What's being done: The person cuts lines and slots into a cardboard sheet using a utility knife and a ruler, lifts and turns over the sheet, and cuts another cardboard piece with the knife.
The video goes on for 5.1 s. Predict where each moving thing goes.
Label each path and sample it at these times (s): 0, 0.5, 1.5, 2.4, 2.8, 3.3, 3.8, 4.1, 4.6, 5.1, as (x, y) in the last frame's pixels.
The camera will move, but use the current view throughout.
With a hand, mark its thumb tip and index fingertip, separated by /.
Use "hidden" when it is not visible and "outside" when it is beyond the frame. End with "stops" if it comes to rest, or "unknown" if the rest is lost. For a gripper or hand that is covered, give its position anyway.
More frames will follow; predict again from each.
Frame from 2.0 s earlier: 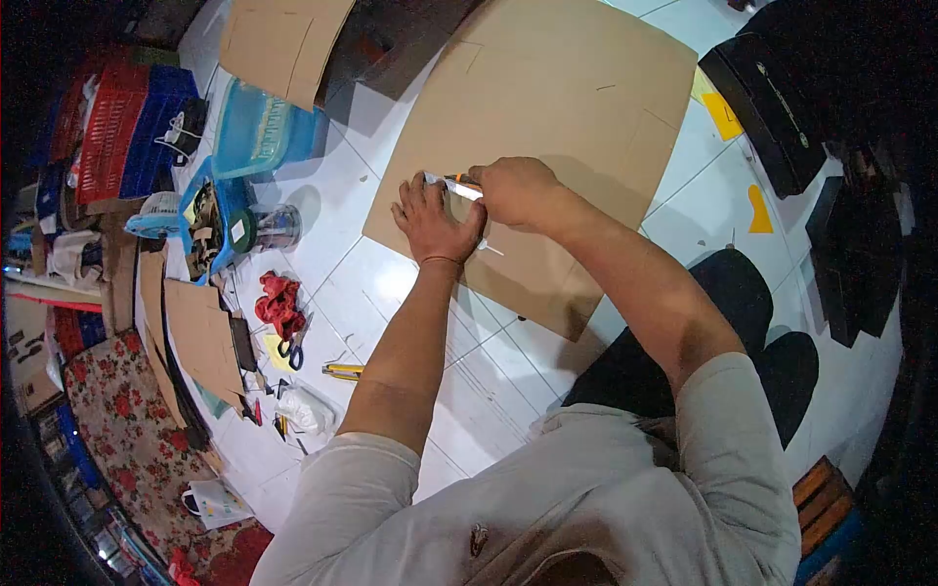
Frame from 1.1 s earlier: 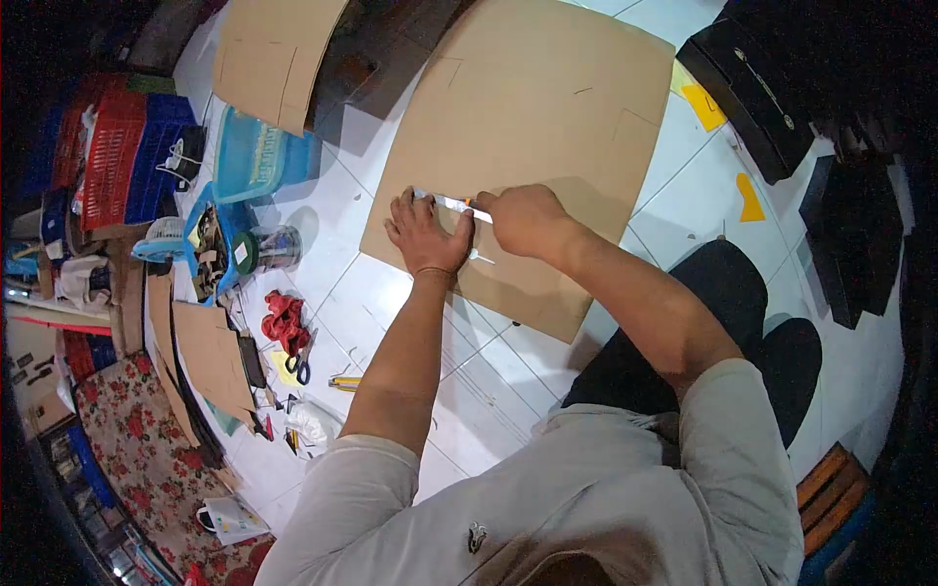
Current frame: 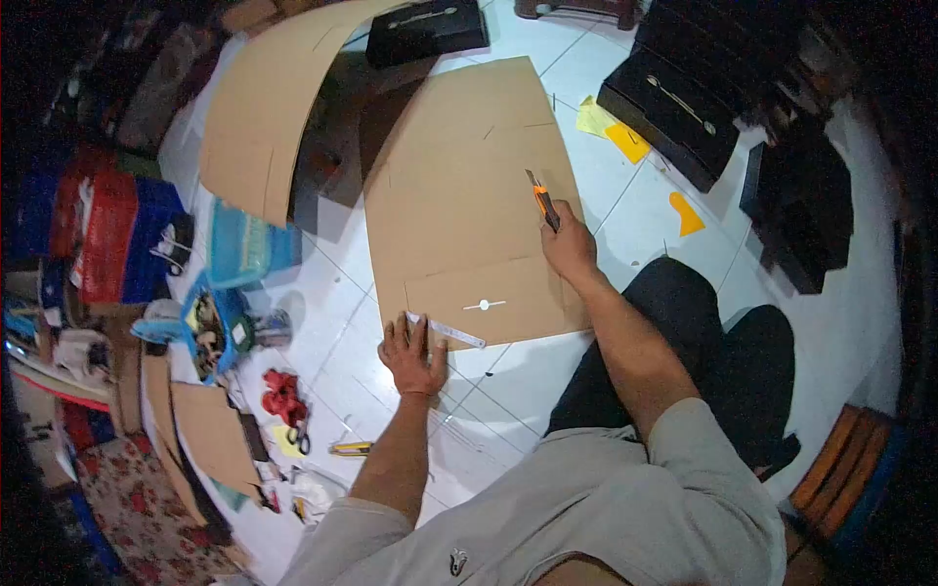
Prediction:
orange and black utility knife: (547, 207) (481, 284) (482, 302) (480, 315) (480, 316) (494, 334) (507, 309) (506, 309) (521, 332) (527, 322)
right hand: (540, 225)/(550, 207) (479, 302)/(488, 286) (475, 306)/(480, 274) (472, 307)/(477, 283) (474, 305)/(477, 276) (474, 305)/(475, 279) (494, 297)/(494, 269) (497, 297)/(494, 268) (495, 297)/(496, 273) (496, 288)/(496, 275)

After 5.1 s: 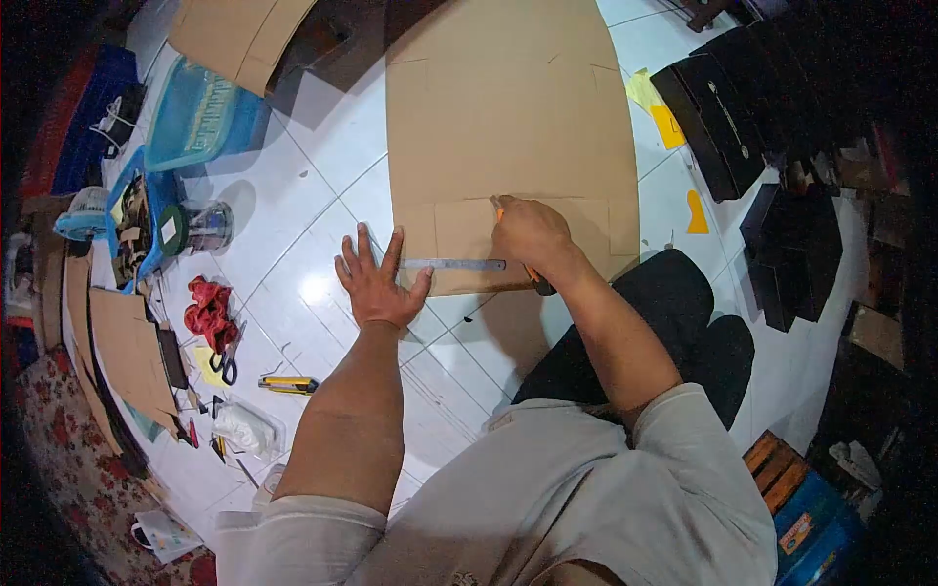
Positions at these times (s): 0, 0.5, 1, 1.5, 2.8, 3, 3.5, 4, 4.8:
orange and black utility knife: (531, 272) (501, 200) (588, 236) (554, 210) (559, 235) (559, 235) (558, 237) (580, 239) (578, 235)
right hand: (507, 226)/(505, 211) (508, 220)/(508, 220) (492, 198)/(522, 206) (526, 151)/(529, 192) (551, 231)/(558, 210) (552, 230)/(555, 208) (555, 234)/(554, 219) (577, 235)/(577, 212) (576, 238)/(576, 217)

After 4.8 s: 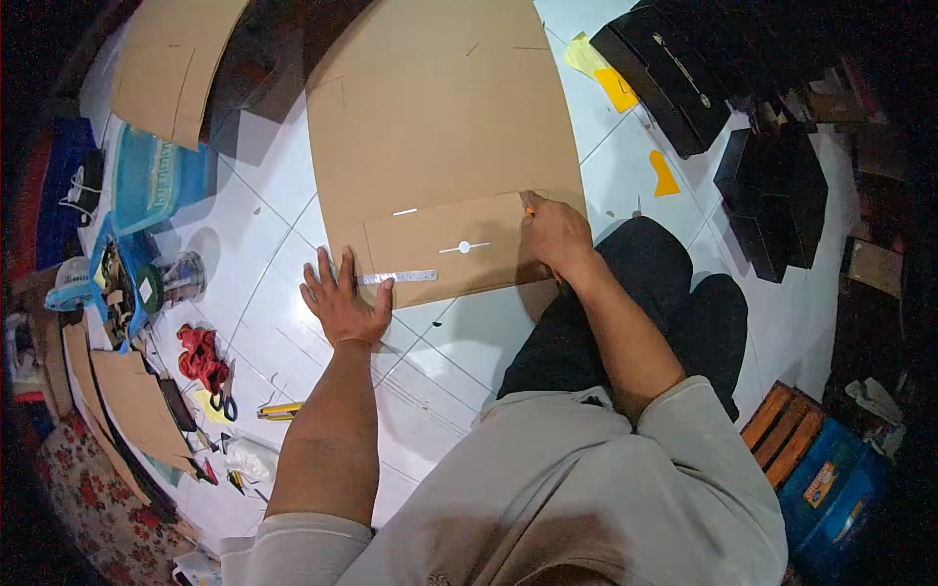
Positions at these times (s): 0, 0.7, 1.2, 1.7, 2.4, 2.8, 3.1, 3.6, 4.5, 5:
orange and black utility knife: (533, 220) (532, 201) (532, 196) (588, 218) (563, 195) (565, 192) (562, 191) (557, 190) (565, 182) (566, 183)
right hand: (531, 224)/(530, 201) (524, 194)/(544, 204) (520, 195)/(545, 207) (554, 160)/(572, 181) (523, 194)/(533, 189) (518, 190)/(531, 187) (511, 193)/(527, 190) (506, 190)/(523, 187) (526, 188)/(531, 180) (523, 190)/(529, 183)

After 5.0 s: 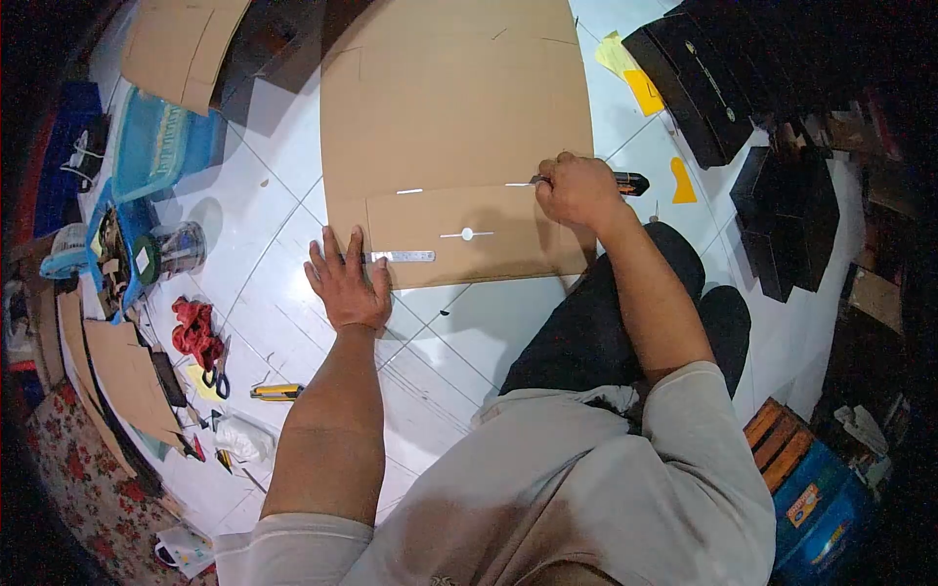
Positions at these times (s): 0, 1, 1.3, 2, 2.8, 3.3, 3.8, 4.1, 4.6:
large slotted cardboard sheet: (456, 114) (456, 114) (456, 114) (456, 116) (474, 111) (660, 185) (740, 109) (538, 11) (147, 249)
orange and black utility knife: (589, 182) (616, 174) (616, 173) (613, 140) (668, 130) (823, 208) (862, 335) (887, 280) (552, 301)
short metal ruler: (397, 256) (397, 257) (396, 257) (397, 256) (395, 264) (380, 257) (369, 251) stops
left hand: (379, 263)/(355, 229) (380, 263)/(354, 230) (379, 264)/(354, 230) (379, 264)/(355, 231) (375, 267)/(348, 233) (366, 266)/(350, 234) (382, 304)/(347, 286) stops
right hand: (545, 184)/(551, 177) (540, 183)/(549, 178) (534, 184)/(549, 181) (586, 130)/(610, 147) (632, 137)/(619, 128) (784, 198)/(764, 170) (837, 322)/(829, 307) (851, 246)/(833, 234) (142, 136)/(143, 116)

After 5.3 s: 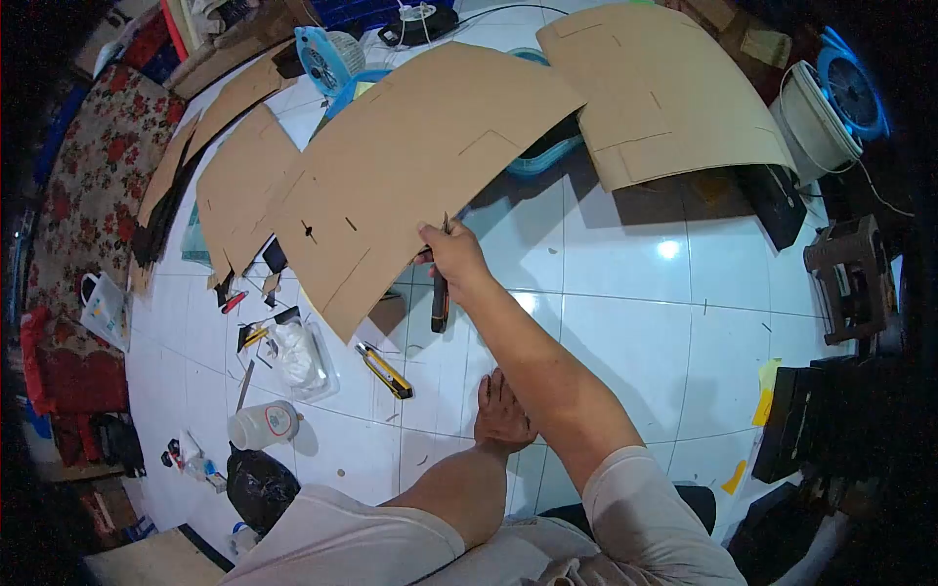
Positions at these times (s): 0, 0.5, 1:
orange and black utility knife: (441, 286) (404, 320) (415, 276)
right hand: (418, 223)/(417, 229) (383, 260)/(381, 264) (415, 213)/(417, 215)

